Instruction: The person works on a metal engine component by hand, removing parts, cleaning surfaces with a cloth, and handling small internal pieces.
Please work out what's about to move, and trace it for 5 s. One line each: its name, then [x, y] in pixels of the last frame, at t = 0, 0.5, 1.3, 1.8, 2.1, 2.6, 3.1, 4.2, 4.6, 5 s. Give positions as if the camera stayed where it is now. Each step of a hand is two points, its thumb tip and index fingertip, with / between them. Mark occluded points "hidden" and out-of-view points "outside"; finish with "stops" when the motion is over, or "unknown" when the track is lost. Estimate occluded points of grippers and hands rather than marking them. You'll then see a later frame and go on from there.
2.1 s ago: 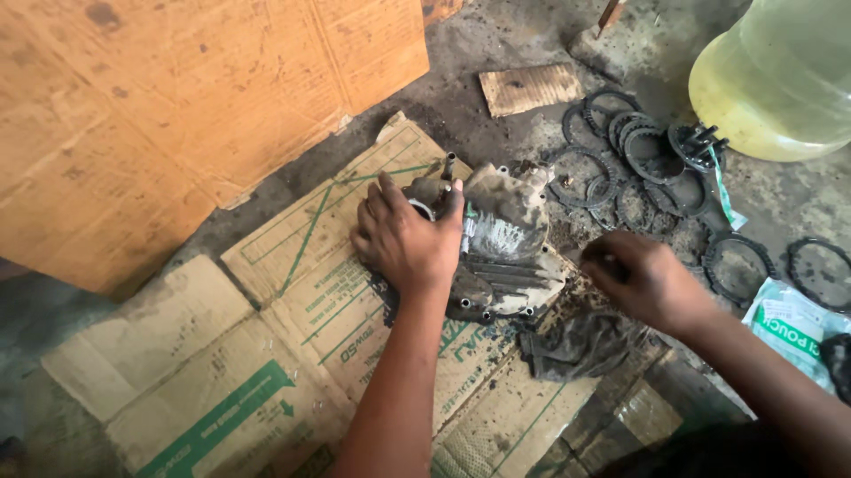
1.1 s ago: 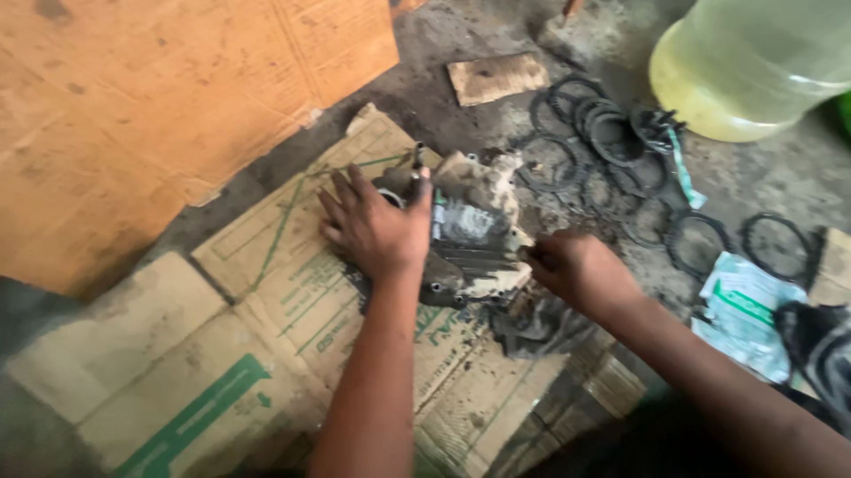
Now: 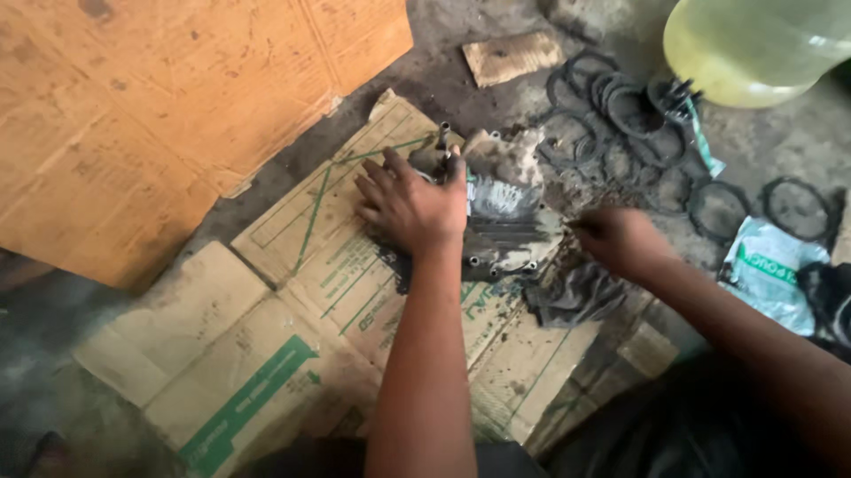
flat metal scraper blade: [569, 224] [573, 252] [554, 234] [544, 241] [564, 238] [596, 233] [626, 228] [594, 238] [567, 240] [560, 239]
left hand: [456, 159]/[378, 148] [461, 156]/[389, 148] [465, 151]/[394, 146] [460, 154]/[391, 151] [460, 154]/[389, 148] [461, 153]/[392, 148] stops
right hand: [580, 235]/[576, 224] [581, 260]/[580, 241] [575, 226]/[556, 237] [571, 237]/[544, 233] [527, 249]/[503, 238] [530, 259]/[506, 234] [642, 230]/[636, 239] [606, 252]/[595, 229] [580, 248]/[579, 243] [571, 243]/[570, 243]

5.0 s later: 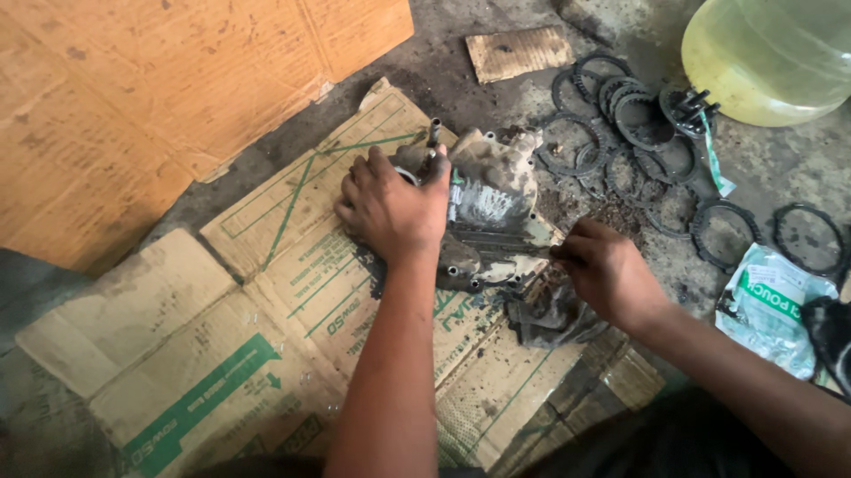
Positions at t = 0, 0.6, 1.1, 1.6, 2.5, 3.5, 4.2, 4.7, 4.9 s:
flat metal scraper blade: [548, 252] [499, 249] [496, 245] [529, 252] [501, 245] [498, 201] [491, 243] [482, 242] [496, 244]
left hand: [445, 156]/[375, 153] [444, 154]/[376, 154] [442, 156]/[376, 156] [441, 156]/[388, 160] [445, 155]/[359, 138] [445, 150]/[368, 141] [443, 154]/[364, 146] [443, 157]/[370, 148] [444, 156]/[371, 148]
right hand: [559, 258]/[558, 257] [531, 253]/[504, 249] [535, 267]/[491, 242] [536, 267]/[524, 254] [533, 256]/[498, 245] [512, 211]/[490, 209] [506, 243]/[483, 243] [507, 258]/[486, 243] [500, 259]/[494, 254]

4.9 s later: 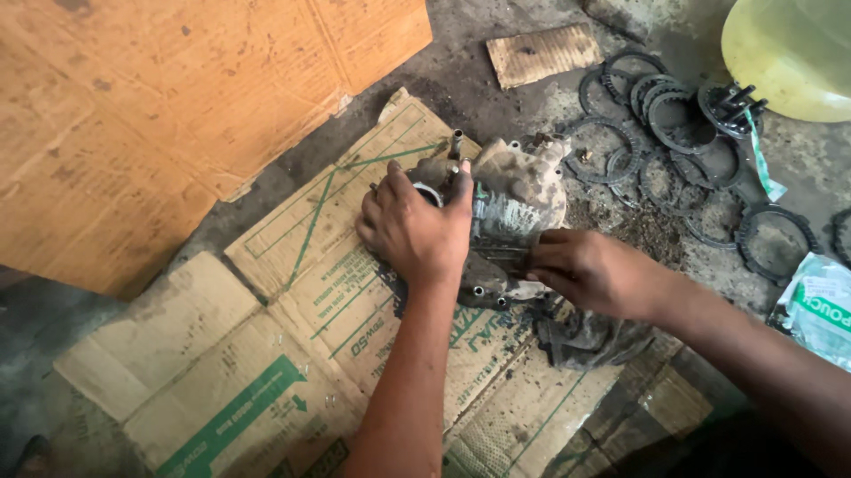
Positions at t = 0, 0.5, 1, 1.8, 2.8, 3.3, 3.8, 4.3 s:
flat metal scraper blade: [524, 264] [509, 256] [529, 262] [546, 250] [536, 265] [571, 240] [605, 216] [639, 192]
left hand: [467, 172]/[390, 166] [467, 171]/[388, 166] [470, 171]/[392, 166] [471, 171]/[392, 164] [462, 174]/[385, 170] [471, 171]/[389, 166] [466, 168]/[388, 162] [454, 171]/[371, 160]
right hand: [528, 280]/[522, 275] [513, 260]/[515, 261] [533, 275]/[530, 275] [547, 256]/[557, 264] [542, 276]/[528, 262] [542, 270]/[520, 267] [510, 250]/[491, 224] [665, 200]/[655, 190]

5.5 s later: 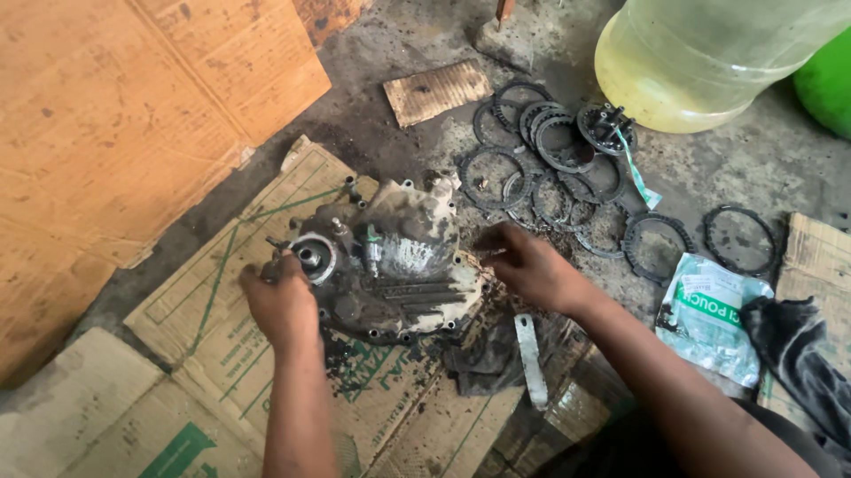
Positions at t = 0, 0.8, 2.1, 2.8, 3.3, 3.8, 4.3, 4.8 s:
grimy metal engine cover: [383, 263] [384, 229] [518, 133] [503, 164] [471, 166] [508, 173] [510, 175] [470, 188]
left hand: [287, 250]/[261, 260] [285, 206]/[274, 191] [555, 100]/[452, 47] [534, 122]/[403, 86] [402, 54]/[368, 74] [493, 71]/[509, 80] [499, 119]/[506, 116] [395, 175]/[419, 158]
right hand: [494, 265]/[484, 248] [509, 278]/[480, 248] [665, 167]/[634, 176] [598, 167]/[573, 176] [547, 185]/[531, 170] [578, 190]/[534, 181] [566, 228]/[532, 192] [529, 259]/[520, 198]

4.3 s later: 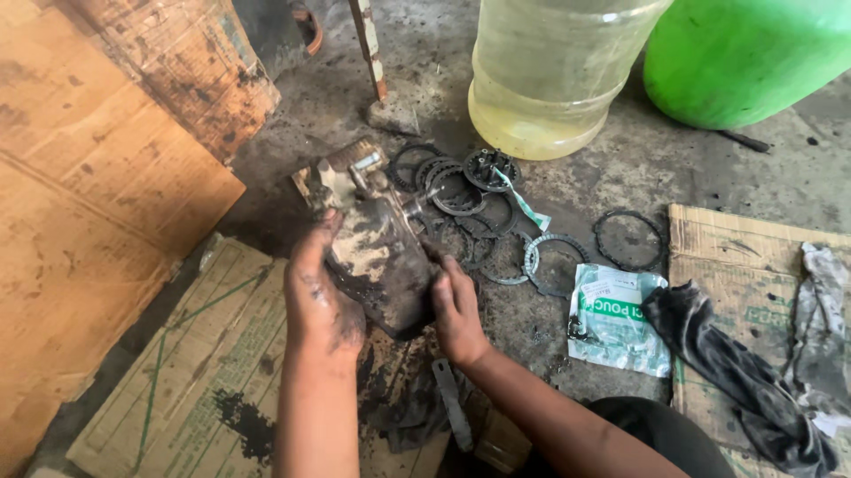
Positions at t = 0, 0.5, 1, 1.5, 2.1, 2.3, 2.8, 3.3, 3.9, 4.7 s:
grimy metal engine cover: [376, 252] [335, 276] [292, 369] [288, 374] [292, 353] [294, 352] [292, 349] [279, 356] stops
flat metal scraper blade: [452, 404] [452, 404] [452, 404] [452, 404] [452, 404] [446, 426] [391, 291] [278, 361] [265, 341] [286, 373]
left hand: [328, 224]/[346, 214] [255, 288]/[286, 262] [182, 402]/[225, 410] [168, 402]/[167, 403] [152, 357]/[140, 359] [159, 353]/[158, 358] stops
right hand: [445, 282]/[423, 251] [396, 326]/[397, 267] outside/[282, 401] [336, 421]/[320, 378] [467, 409]/[424, 393] [479, 405]/[428, 379] [411, 330]/[405, 326] [320, 344]/[306, 343] [303, 337]/[299, 331] [316, 358]/[348, 349]

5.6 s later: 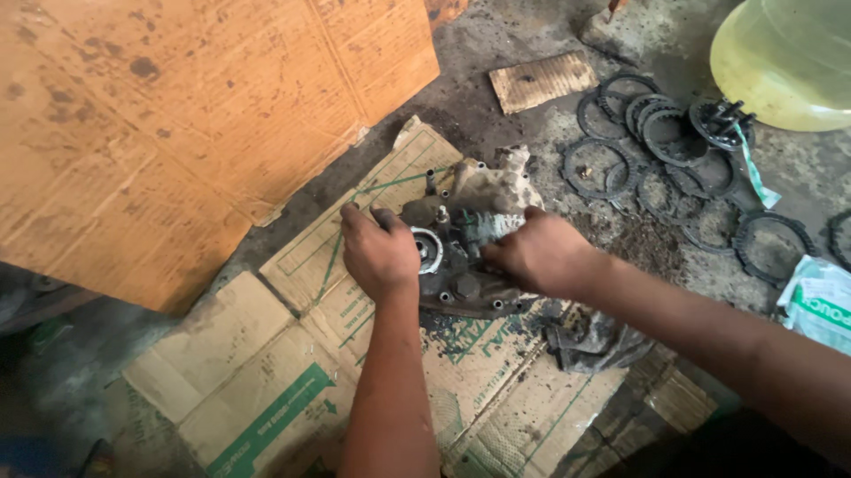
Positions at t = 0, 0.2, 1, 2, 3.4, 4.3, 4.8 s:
grimy metal engine cover: [472, 239] [472, 239] [474, 251] [432, 286] stops
flat metal scraper blade: [479, 255] [497, 260] [541, 259] [508, 335] hidden hidden hidden
left hand: [378, 206]/[355, 205] [379, 207]/[355, 206] [382, 198]/[361, 197] [344, 151]/[341, 178] [347, 231]/[313, 221] stops
right hand: [508, 254]/[498, 253] [496, 257]/[494, 257] [545, 261]/[552, 288] [521, 342]/[512, 351] [423, 301]/[414, 290] [420, 283]/[409, 275] [419, 293]/[415, 291]

